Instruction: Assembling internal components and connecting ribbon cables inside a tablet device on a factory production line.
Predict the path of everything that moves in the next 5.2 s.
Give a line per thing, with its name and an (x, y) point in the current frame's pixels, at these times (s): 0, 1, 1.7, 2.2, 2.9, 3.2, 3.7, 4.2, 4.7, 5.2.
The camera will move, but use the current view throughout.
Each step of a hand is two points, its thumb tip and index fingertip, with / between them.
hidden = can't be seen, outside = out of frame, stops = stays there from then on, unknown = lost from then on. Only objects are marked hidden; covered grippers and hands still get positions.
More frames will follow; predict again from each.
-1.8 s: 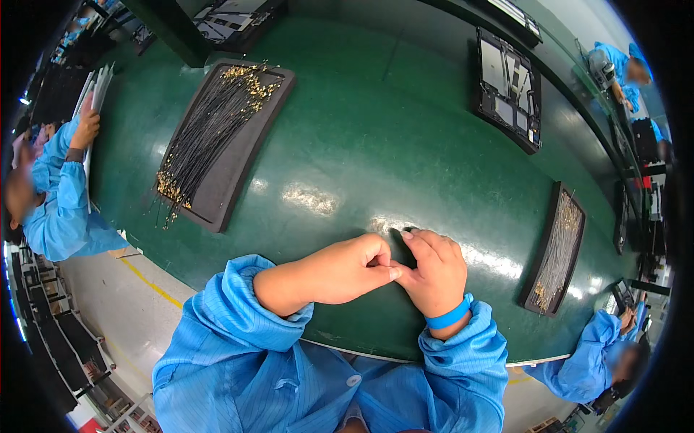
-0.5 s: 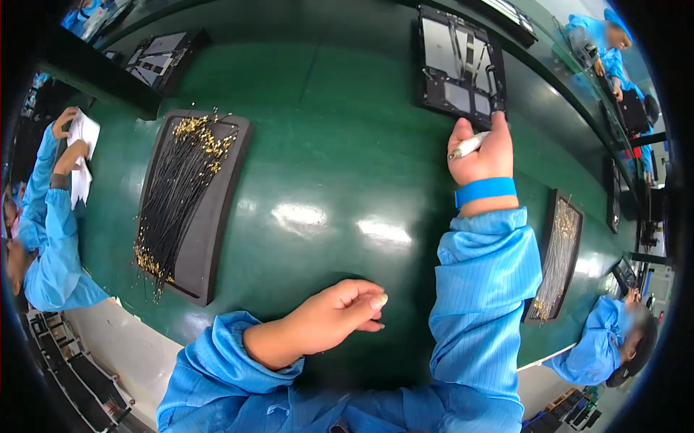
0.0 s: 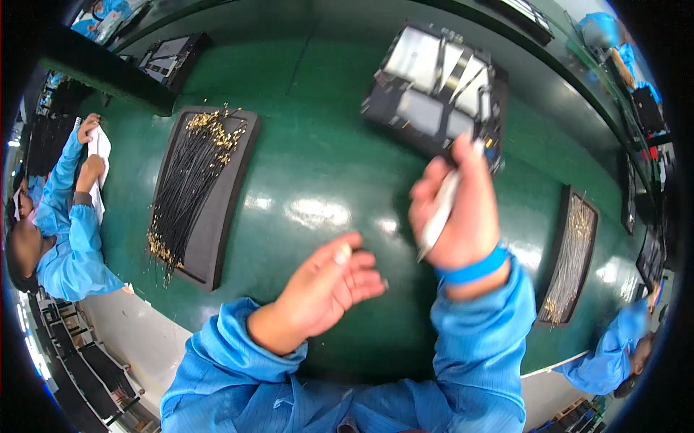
open tablet chassis on black tray: (436, 95) (400, 320) (406, 286) stops
white-wrapped pressing tool: (439, 211) (349, 401) (361, 388) (373, 374) (386, 377) (391, 378) (402, 380) (393, 345) (383, 346) (384, 323)
thin black antenna cable: hidden hidden hidden (199, 181) (343, 362) (353, 357) (363, 329) (254, 329) (254, 328) (290, 324)
left hand: (341, 253)/(362, 244) (307, 258)/(320, 240) (182, 184)/(180, 182) (193, 200)/(188, 196) (307, 357)/(314, 353) (320, 350)/(326, 344) (345, 332)/(352, 329) (339, 327)/(347, 320) (337, 327)/(348, 320) (324, 336)/(330, 336)
right hand: (461, 143)/(443, 168) (292, 393)/(285, 383) (339, 357)/(325, 346) (342, 347)/(332, 335) (377, 375)/(376, 358) (390, 369)/(384, 362) (398, 347)/(386, 337) (423, 342)/(433, 311) (400, 342)/(406, 321) (405, 304)/(395, 287)

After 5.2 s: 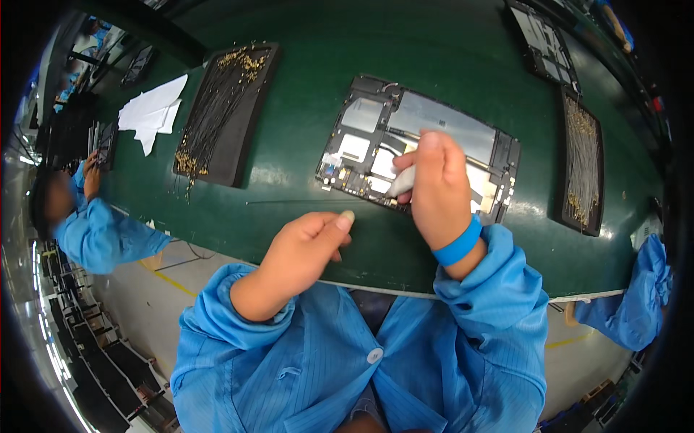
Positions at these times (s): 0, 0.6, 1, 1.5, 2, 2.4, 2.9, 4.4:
white-wrapped pressing tool: (402, 182) (401, 181) (393, 194) (406, 202) (546, 217) hidden hidden hidden
thin black antenna cable: (309, 201) (349, 219) (355, 208) (368, 192) (371, 155) (359, 173) (352, 159) (380, 133)
left hand: (344, 213)/(350, 218) (361, 235)/(365, 243) (366, 229)/(371, 236) (370, 210)/(372, 219) (347, 189)/(362, 208) (340, 174)/(365, 213) (354, 168)/(374, 216) (358, 182)/(384, 212)
right hand: (417, 145)/(407, 147) (428, 135)/(413, 133) (394, 139)/(386, 136) (370, 160)/(367, 156) (552, 170)/(541, 170) (380, 160)/(385, 153) (360, 163)/(368, 156) (578, 224)/(576, 227)

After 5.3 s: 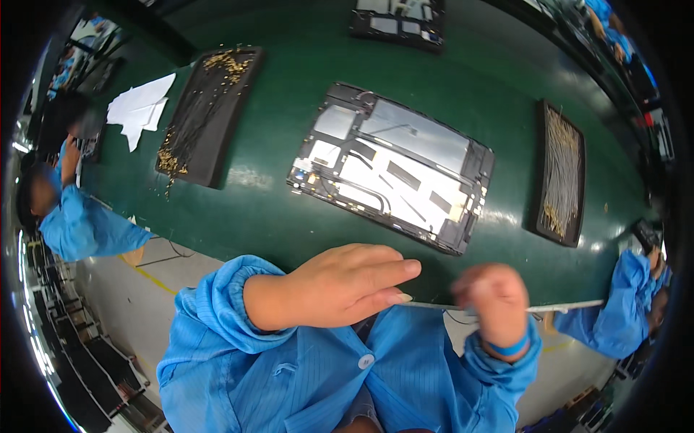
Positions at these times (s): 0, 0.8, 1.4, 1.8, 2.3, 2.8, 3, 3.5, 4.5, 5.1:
open tablet chassis on black tray: (391, 167) (391, 167) (391, 167) (391, 167) (410, 182) (476, 37) outside stops
open tablet chassis on black tray: (398, 19) (398, 19) (398, 19) (398, 19) (398, 19) (398, 19) (398, 19) outside (395, 163) (405, 168)
white-wrapped pressing tool: hidden (460, 245) (430, 233) (457, 235) (477, 292) (545, 134) (483, 181) (451, 216) (372, 283) (405, 287)
thin gray antenna cable: (447, 307) (304, 247) (415, 228) hidden hidden hidden hidden hidden hidden hidden
left hand: (398, 297)/(412, 262) (399, 241)/(410, 229) (397, 239)/(405, 228) (365, 182)/(369, 162) (319, 137)/(324, 149) (332, 90)/(338, 98) (308, 39)/(316, 53) (282, 7)/(291, 22) (334, 125)/(337, 133) (209, 105)/(210, 109)
right hand: (481, 285)/(472, 289) (498, 231)/(492, 208) (430, 228)/(438, 212) (486, 199)/(477, 188) (487, 239)/(468, 249) (560, 95)/(548, 103) (498, 132)/(485, 137) (462, 191)/(453, 178) (354, 294)/(347, 276) (377, 262)/(366, 252)

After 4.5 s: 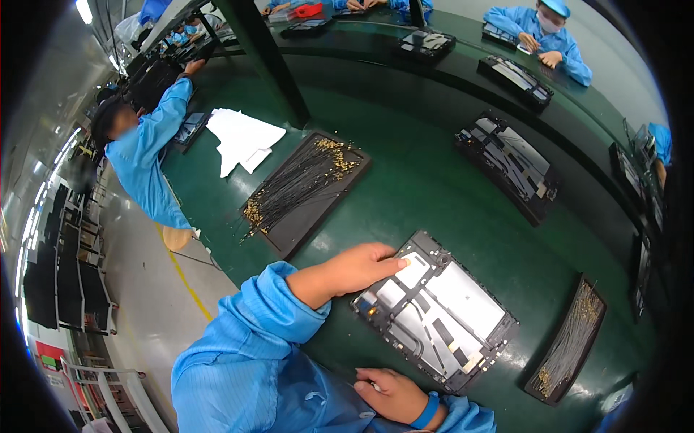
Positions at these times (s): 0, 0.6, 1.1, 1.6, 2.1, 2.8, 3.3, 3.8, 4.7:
white-wrapped pressing tool: (376, 386) (399, 398) (402, 390) (395, 389) (395, 393) (396, 398) (422, 345) (405, 341) (423, 330)
thin black antenna cable: hidden hidden (317, 176) (382, 324) (378, 363) (392, 359) (315, 304) (318, 302) (370, 331)
left hand: (404, 261)/(403, 263) (308, 186)/(307, 187) (314, 186)/(308, 191) (361, 314)/(372, 305) (353, 349)/(361, 342) (375, 352)/(384, 348) (382, 331)/(390, 325) (376, 329)/(388, 321) (373, 341)/(371, 349)
right hand: (358, 389)/(359, 373) (387, 373)/(383, 361) (392, 362)/(387, 352) (392, 362)/(389, 344) (394, 377)/(387, 368) (405, 366)/(393, 362) (448, 344)/(454, 324) (390, 327)/(397, 327) (461, 317)/(452, 304)

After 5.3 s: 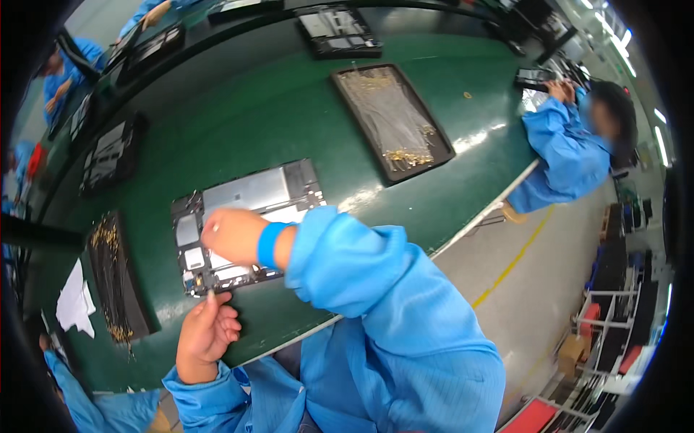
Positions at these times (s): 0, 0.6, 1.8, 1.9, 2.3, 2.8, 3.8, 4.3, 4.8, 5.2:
open tablet chassis on black tray: (249, 222) (249, 222) (249, 222) (249, 222) (249, 222) (249, 222) (249, 222) (263, 222) (194, 175) (122, 132)
white-wrapped pressing tool: hidden hidden (393, 250) (364, 297) (347, 284) (315, 251) (299, 272) (382, 265) (285, 193) (226, 130)
thin black antenna cable: (207, 260) (208, 227) (208, 227) (208, 227) (208, 227) (208, 227) (208, 227) (208, 227) hidden hidden
thin gray antenna cable: hidden (425, 145) (321, 277) (308, 292) (298, 266) (293, 265) (273, 263) hidden hidden hidden
left hand: (216, 295)/(232, 298) (206, 292)/(229, 294) (278, 330)/(271, 308) (305, 334)/(299, 311) (291, 287)/(289, 274) (286, 277)/(285, 265) (283, 282)/(282, 268) (185, 260)/(186, 258) (174, 248)/(170, 245) (196, 242)/(193, 240)
right hand: (214, 232)/(219, 231) (430, 156)/(436, 154) (371, 254)/(371, 247) (343, 308)/(342, 302) (320, 256)/(316, 257) (329, 238)/(328, 212) (272, 268)/(279, 260) (356, 219)/(358, 215) (250, 148)/(259, 172) (203, 86)/(226, 89)

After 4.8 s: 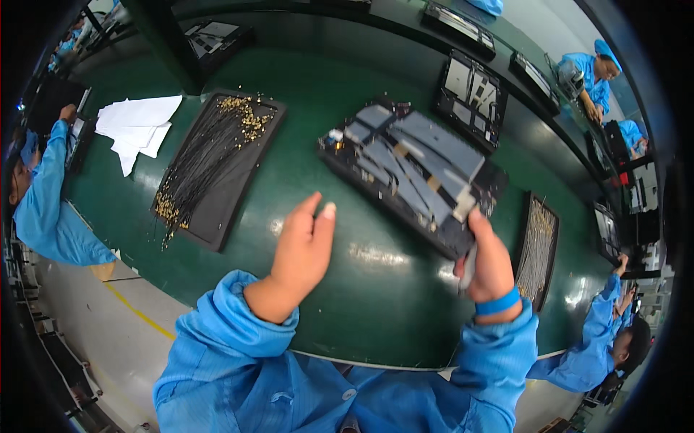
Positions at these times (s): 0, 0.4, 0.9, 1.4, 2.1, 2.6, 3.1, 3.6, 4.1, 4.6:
open tablet chassis on black tray: (412, 176) (357, 49) stops
open tablet chassis on black tray: (472, 97) (472, 97) (464, 95) (408, 170) (388, 260) (400, 259) stops
white-wrapped pressing tool: (467, 268) (440, 153) (457, 146) (367, 299) (345, 322) (333, 334) (334, 327) (357, 347) (392, 340) (392, 346)
thin black antenna cable: hidden hidden hidden hidden hidden hidden hidden (310, 233) (337, 292) (268, 296)
left hand: (326, 209)/(313, 194) (354, 226)/(349, 219) (338, 234)/(337, 222) (355, 186)/(371, 185) (321, 193)/(311, 180) (202, 125)/(196, 125) (200, 128)/(194, 126) (268, 238)/(269, 229) (293, 287)/(302, 280) (351, 311)/(360, 305)
right hand: (476, 212)/(459, 231) (463, 106)/(461, 119) (490, 120)/(466, 123) (409, 238)/(364, 237) (298, 341)/(296, 342) (297, 316)/(288, 313) (301, 308)/(291, 304) (327, 318)/(316, 322) (388, 297)/(374, 291) (405, 302)/(385, 301)

